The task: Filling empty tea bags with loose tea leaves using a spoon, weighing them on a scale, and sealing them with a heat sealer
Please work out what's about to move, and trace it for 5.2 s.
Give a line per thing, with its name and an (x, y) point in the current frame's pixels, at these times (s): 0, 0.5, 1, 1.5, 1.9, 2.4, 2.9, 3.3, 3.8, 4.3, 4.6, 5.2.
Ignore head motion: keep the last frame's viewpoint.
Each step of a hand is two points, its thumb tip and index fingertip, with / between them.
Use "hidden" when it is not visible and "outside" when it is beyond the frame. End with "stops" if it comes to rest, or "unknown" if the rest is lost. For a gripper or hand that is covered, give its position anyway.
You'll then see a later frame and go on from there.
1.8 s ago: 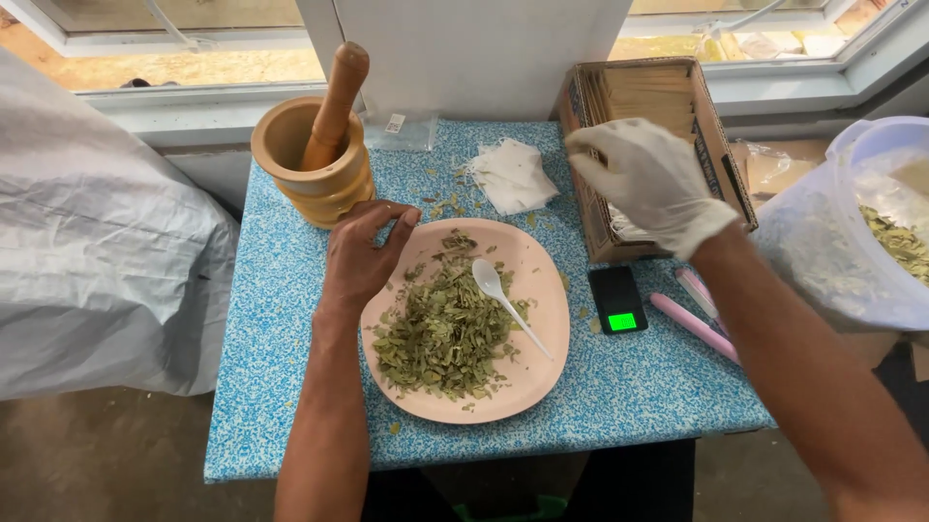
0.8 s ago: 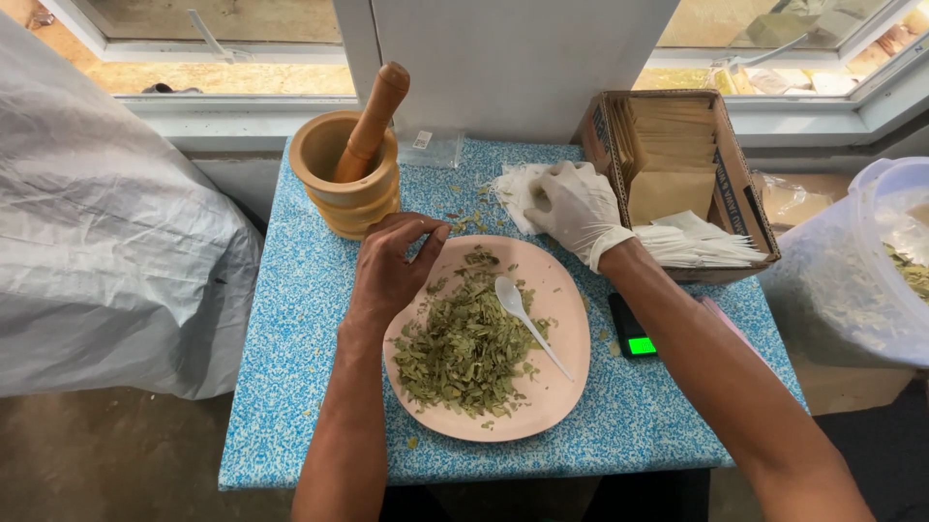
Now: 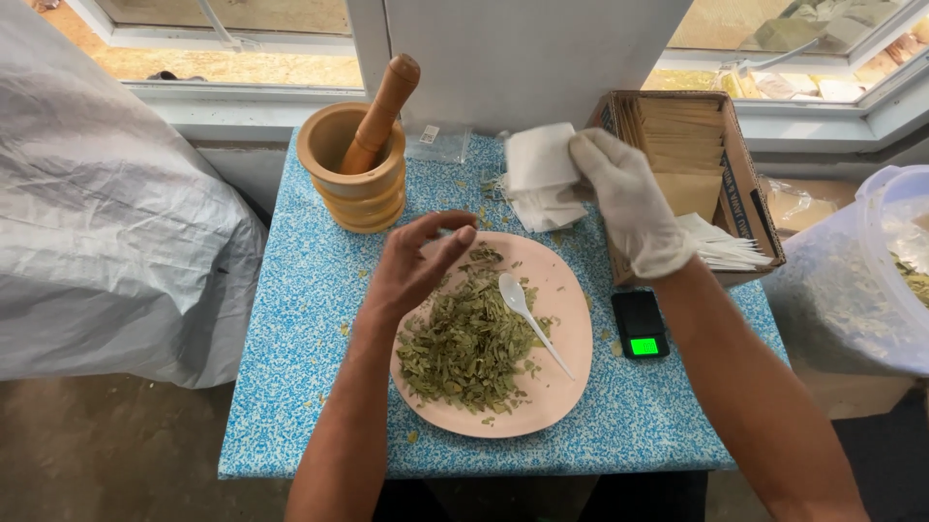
white tea bag: (541, 157) (486, 230) (495, 252) (499, 268) (504, 271) (497, 272) (496, 268) (496, 269) (512, 276) (515, 269) (474, 244) (466, 242)
white plastic spoon: (528, 316) (528, 316) (528, 316) (528, 316) (528, 316) (528, 316) (528, 316) (528, 316) (528, 316) (528, 316) (528, 316) (550, 277)
left hand: (472, 231)/(479, 212) (477, 235)/(471, 234) (497, 258)/(481, 260) (510, 266)/(510, 240) (508, 275)/(504, 253) (508, 275)/(506, 251) (501, 259)/(498, 252) (496, 245)/(501, 247) (531, 317)/(533, 229) (525, 295)/(527, 240) (489, 271)/(487, 228) (484, 268)/(478, 227)
right hand: (572, 143)/(551, 150) (535, 217)/(548, 193) (487, 264)/(498, 252) (501, 254)/(498, 259) (519, 275)/(522, 240) (507, 276)/(518, 258) (528, 271)/(520, 261) (518, 271)/(514, 260) (513, 291)/(520, 285) (516, 280)/(512, 254) (540, 301)/(554, 292) (579, 285)/(561, 278)

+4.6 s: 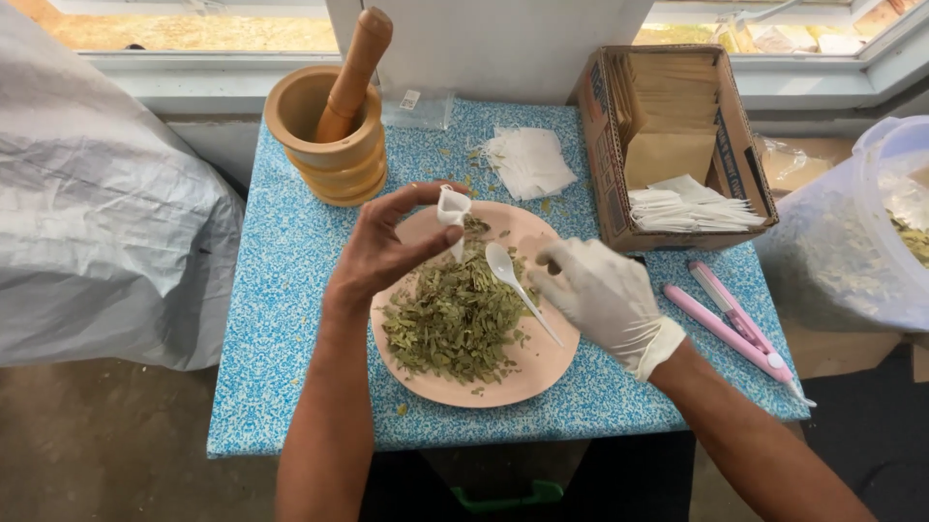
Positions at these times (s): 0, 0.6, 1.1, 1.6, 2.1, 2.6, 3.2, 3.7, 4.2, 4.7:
white tea bag: (454, 213) (446, 212) (448, 221) (454, 234) (452, 239) stops
white plastic spoon: (517, 286) (533, 248) (533, 285) (536, 278) (537, 268) (565, 274) (538, 314) (538, 275) (564, 327) (522, 323)
left hand: (469, 241)/(466, 195) (464, 238)/(457, 195) (461, 250)/(464, 200) (464, 268)/(473, 217) (465, 275)/(475, 222) (462, 274)/(473, 218) (465, 279)/(472, 224) stops
right hand: (525, 271)/(541, 261) (566, 253)/(549, 247) (559, 277)/(551, 282) (571, 265)/(549, 266) (570, 263)/(549, 259) (608, 263)/(601, 269) (556, 302)/(544, 304) (575, 268)/(552, 261) (602, 305)/(593, 324) (545, 314)/(533, 311)

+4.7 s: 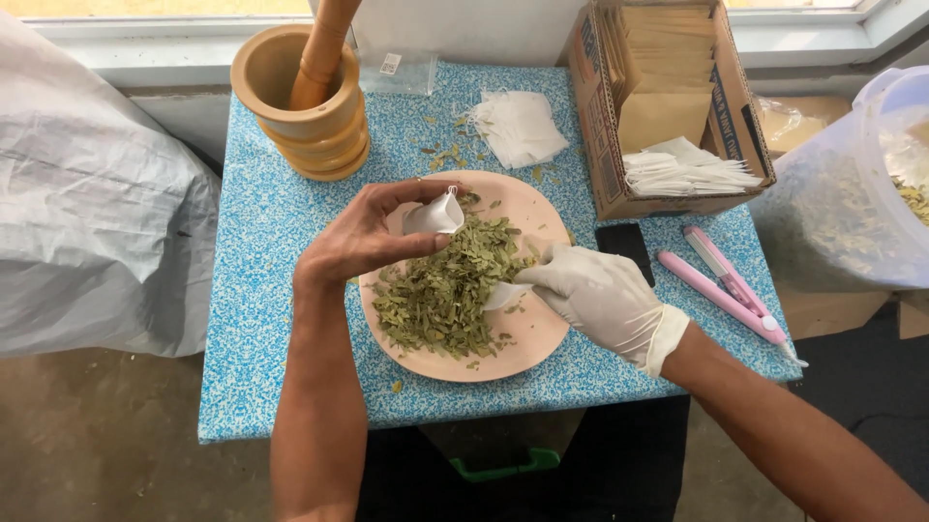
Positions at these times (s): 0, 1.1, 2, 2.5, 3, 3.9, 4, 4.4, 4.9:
white tea bag: (436, 216) (454, 235) (448, 223) (435, 193) (410, 179) (446, 206) (449, 208) (463, 220) (468, 227)
white plastic spoon: (512, 293) (524, 221) (497, 198) (563, 308) (506, 339) (536, 265) (540, 260) (560, 215) (529, 204)
left hand: (447, 248)/(458, 196) (475, 262)/(487, 199) (467, 238)/(485, 170) (448, 222)/(456, 149) (405, 181)/(427, 111) (457, 247)/(474, 174) (463, 250)/(478, 180) (486, 251)/(500, 197) (484, 257)/(511, 189)
right hand: (536, 284)/(524, 282) (565, 213)/(546, 208) (554, 172)/(556, 201) (596, 284)/(605, 310) (535, 326)/(529, 325) (566, 252)/(549, 251) (574, 243)/(558, 240) (597, 210)/(578, 204) (569, 196)/(551, 185)

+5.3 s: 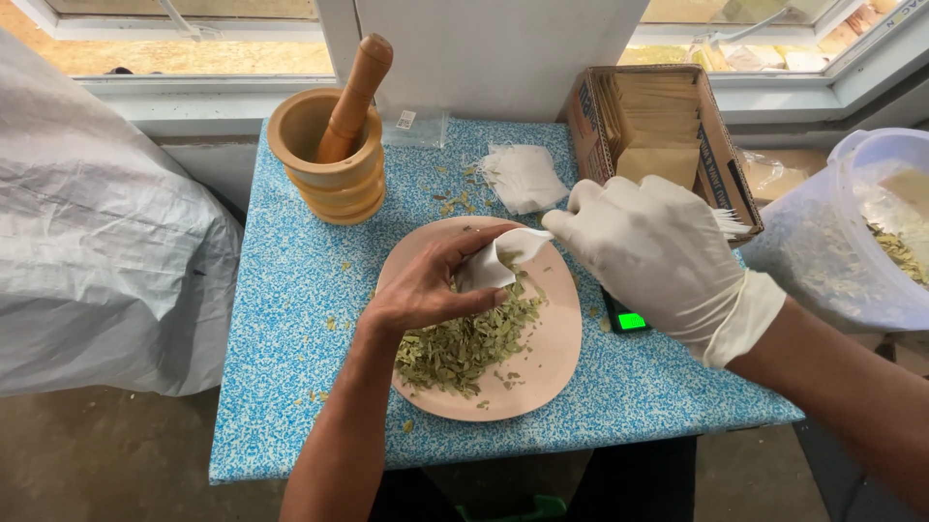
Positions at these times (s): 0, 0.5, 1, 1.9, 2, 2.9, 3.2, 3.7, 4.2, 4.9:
white tea bag: (486, 268) (459, 233) (462, 233) (473, 257) (473, 258) (483, 266) (487, 269) (503, 271) (482, 242) (488, 243)
white plastic spoon: (530, 241) (562, 331) (521, 351) (576, 322) (564, 326) (575, 256) (541, 251) (520, 238) (554, 248) (513, 340)
left hand: (505, 296)/(520, 232) (478, 263)/(480, 193) (477, 269)/(479, 195) (486, 291)/(500, 217) (485, 292)/(500, 219) (499, 293)/(518, 228) (503, 295)/(523, 230) (488, 267)/(512, 222) (464, 246)/(472, 211) (474, 239)/(472, 224)
right hand: (589, 208)/(586, 238) (593, 326)/(590, 316) (549, 340)/(545, 340) (602, 316)/(601, 320) (588, 315)/(589, 325) (610, 253)/(591, 243) (577, 243)/(564, 233) (570, 207)/(569, 235) (588, 260)/(578, 257) (546, 287)/(537, 264)

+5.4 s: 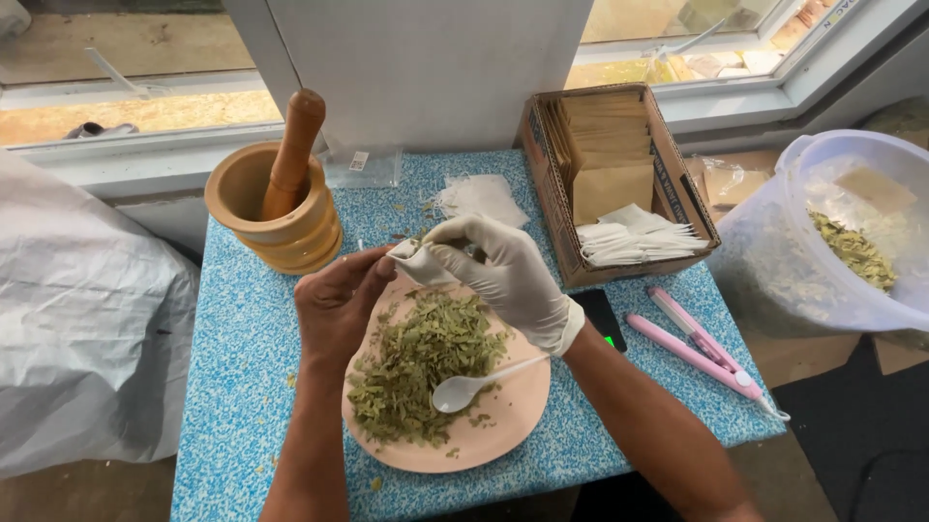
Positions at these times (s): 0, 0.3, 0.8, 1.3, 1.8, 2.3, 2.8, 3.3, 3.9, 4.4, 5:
white tea bag: (422, 262) (401, 242) (392, 241) (398, 251) (402, 256) (395, 257) (413, 265) (435, 267) (451, 260) (460, 270) (461, 276)
left hand: (398, 259)/(394, 247) (381, 250)/(383, 235) (376, 247)/(376, 227) (379, 249)/(382, 232) (384, 251)/(389, 235) (372, 249)/(380, 234) (379, 244)/(390, 230) (416, 258)/(415, 247) (431, 264)/(440, 251) (433, 270)/(440, 251) (438, 275)/(447, 253)
right hand: (428, 247)/(421, 236) (416, 224)/(408, 209) (415, 231)/(398, 220) (428, 240)/(410, 233) (415, 235)/(410, 231) (408, 218)/(389, 209) (424, 254)/(427, 246) (444, 258)/(446, 247) (488, 249)/(479, 246) (503, 261)/(476, 242) (473, 255)/(469, 247)

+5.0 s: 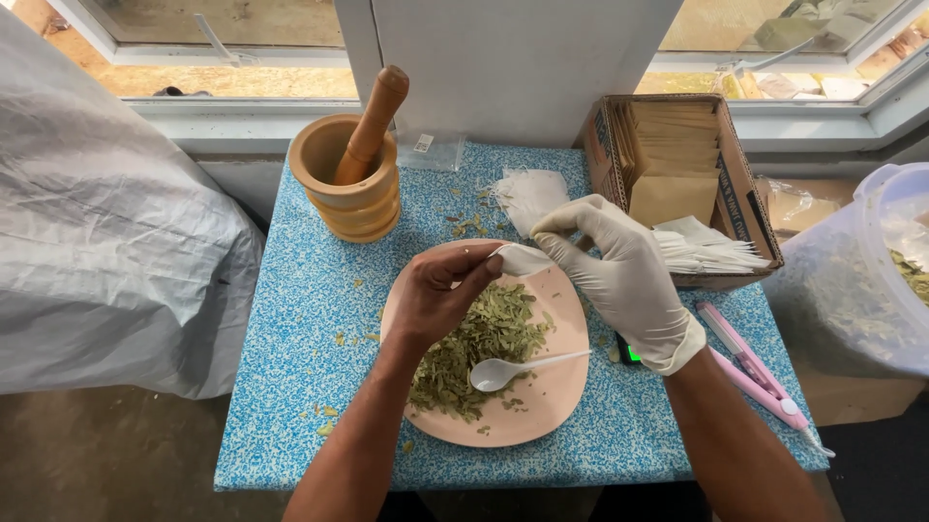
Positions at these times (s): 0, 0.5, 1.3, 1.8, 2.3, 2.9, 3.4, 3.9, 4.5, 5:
white tea bag: (521, 260) (513, 255) (516, 254) (597, 279) (630, 320) (630, 320) (630, 320) (630, 320) (614, 319) (575, 294)
left hand: (498, 256)/(509, 237) (494, 251)/(505, 239) (494, 257)/(507, 244) (490, 247)/(498, 228) (443, 223)/(456, 212) (468, 239)/(474, 225) (469, 242)/(475, 231) (467, 239)/(473, 230) (458, 233)/(472, 224) (517, 286)/(522, 250)
right hand: (537, 239)/(535, 231) (531, 242)/(524, 229) (528, 263)/(531, 253) (622, 294)/(626, 278) (688, 325)/(668, 305) (594, 199)/(572, 195) (581, 207)/(563, 207) (602, 239)/(593, 246) (612, 351)/(612, 327) (597, 293)/(607, 278)

